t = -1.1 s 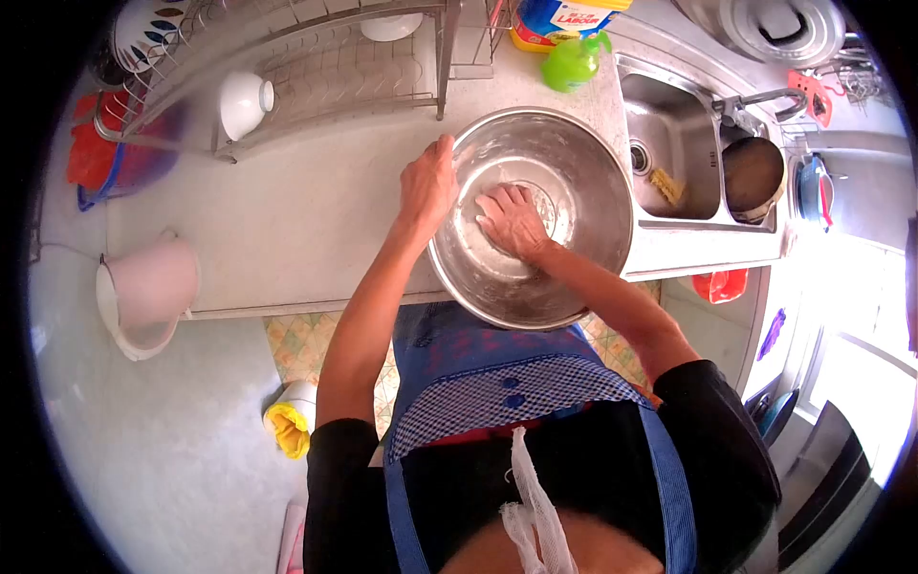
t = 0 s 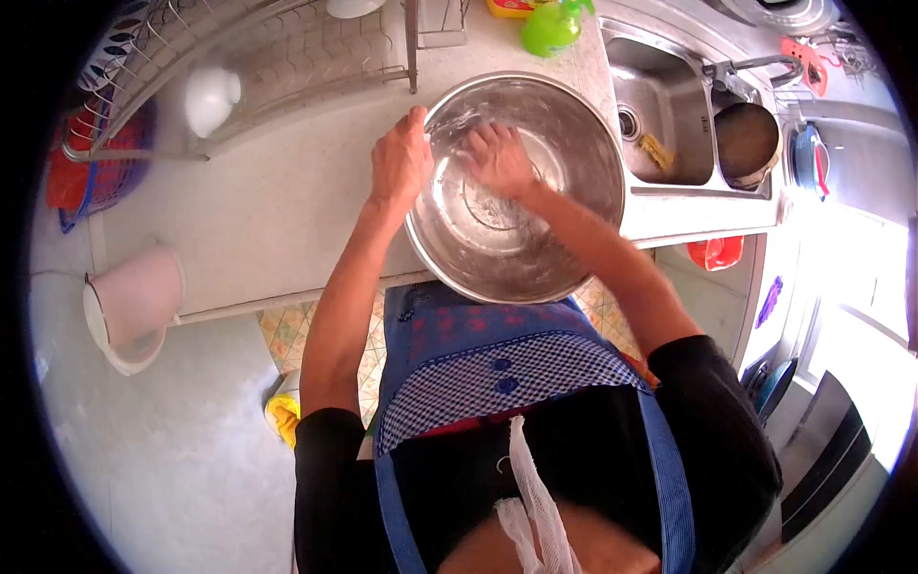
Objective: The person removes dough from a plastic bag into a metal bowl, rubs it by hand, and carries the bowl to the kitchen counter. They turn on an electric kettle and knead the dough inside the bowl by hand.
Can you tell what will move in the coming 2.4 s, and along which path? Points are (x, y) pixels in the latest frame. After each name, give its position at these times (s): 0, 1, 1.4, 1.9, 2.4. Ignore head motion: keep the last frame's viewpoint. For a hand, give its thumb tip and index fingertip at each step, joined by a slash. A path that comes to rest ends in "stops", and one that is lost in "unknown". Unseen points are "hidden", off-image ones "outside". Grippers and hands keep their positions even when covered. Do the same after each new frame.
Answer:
lump of white dough: (489, 154) (520, 123) (480, 263) (536, 128) (482, 204)
right hand: (465, 158)/(475, 137) (533, 105)/(515, 102) (482, 273)/(465, 249) (546, 155)/(530, 143) (462, 221)/(460, 178)

